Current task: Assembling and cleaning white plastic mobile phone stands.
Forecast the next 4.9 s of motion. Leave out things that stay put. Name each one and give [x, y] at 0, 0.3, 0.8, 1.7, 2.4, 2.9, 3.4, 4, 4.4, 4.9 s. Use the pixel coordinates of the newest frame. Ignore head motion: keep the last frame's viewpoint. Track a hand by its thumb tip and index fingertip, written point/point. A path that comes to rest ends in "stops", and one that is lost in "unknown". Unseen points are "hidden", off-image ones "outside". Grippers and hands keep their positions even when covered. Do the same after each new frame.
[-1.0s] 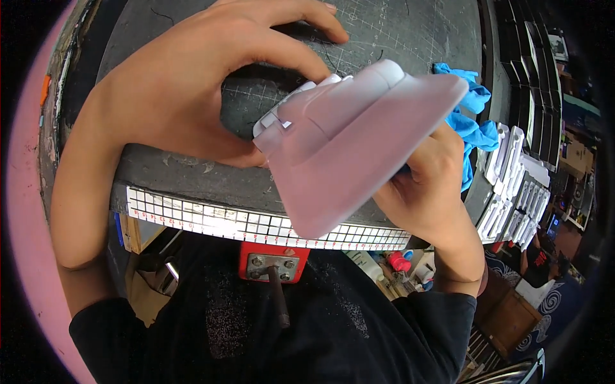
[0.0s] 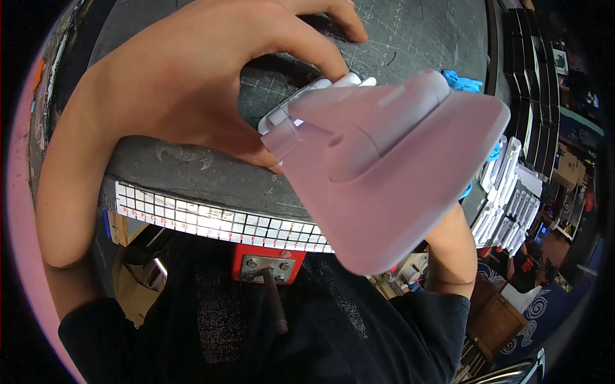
white plastic phone stand: [370, 158] [373, 162] [373, 164] [371, 169] [368, 163] [371, 168] [373, 177] [373, 178] [370, 175] [365, 174]
right hand: [346, 162]/[353, 144] [346, 167]/[357, 151] [345, 173]/[359, 157] [351, 175]/[362, 159] [348, 171]/[362, 147] [358, 185]/[350, 163] [370, 192]/[353, 163] [383, 198]/[365, 170] [385, 199]/[366, 171] [384, 201]/[370, 176]

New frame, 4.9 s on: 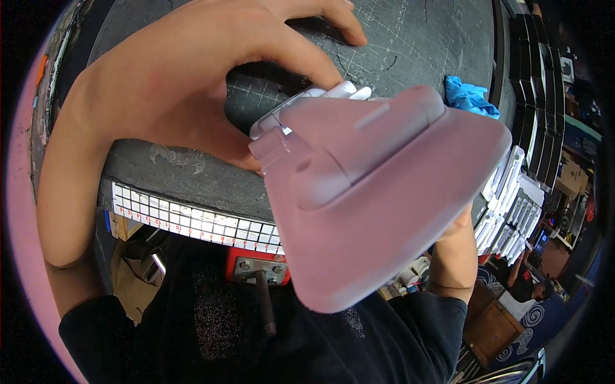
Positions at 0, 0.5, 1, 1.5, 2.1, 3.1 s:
white plastic phone stand: [360, 182] [344, 155] [298, 135] [273, 119] [269, 118] [262, 118]
left hand: [241, 154]/[328, 107] [237, 143]/[327, 109] [233, 151]/[321, 13] [257, 223]/[271, 187] [251, 225]/[280, 170] [249, 233]/[272, 173]
right hand: [379, 210]/[365, 186] [357, 193]/[349, 176] [348, 176]/[330, 161] [329, 168]/[325, 151] [343, 157]/[330, 120] [350, 160]/[342, 133]

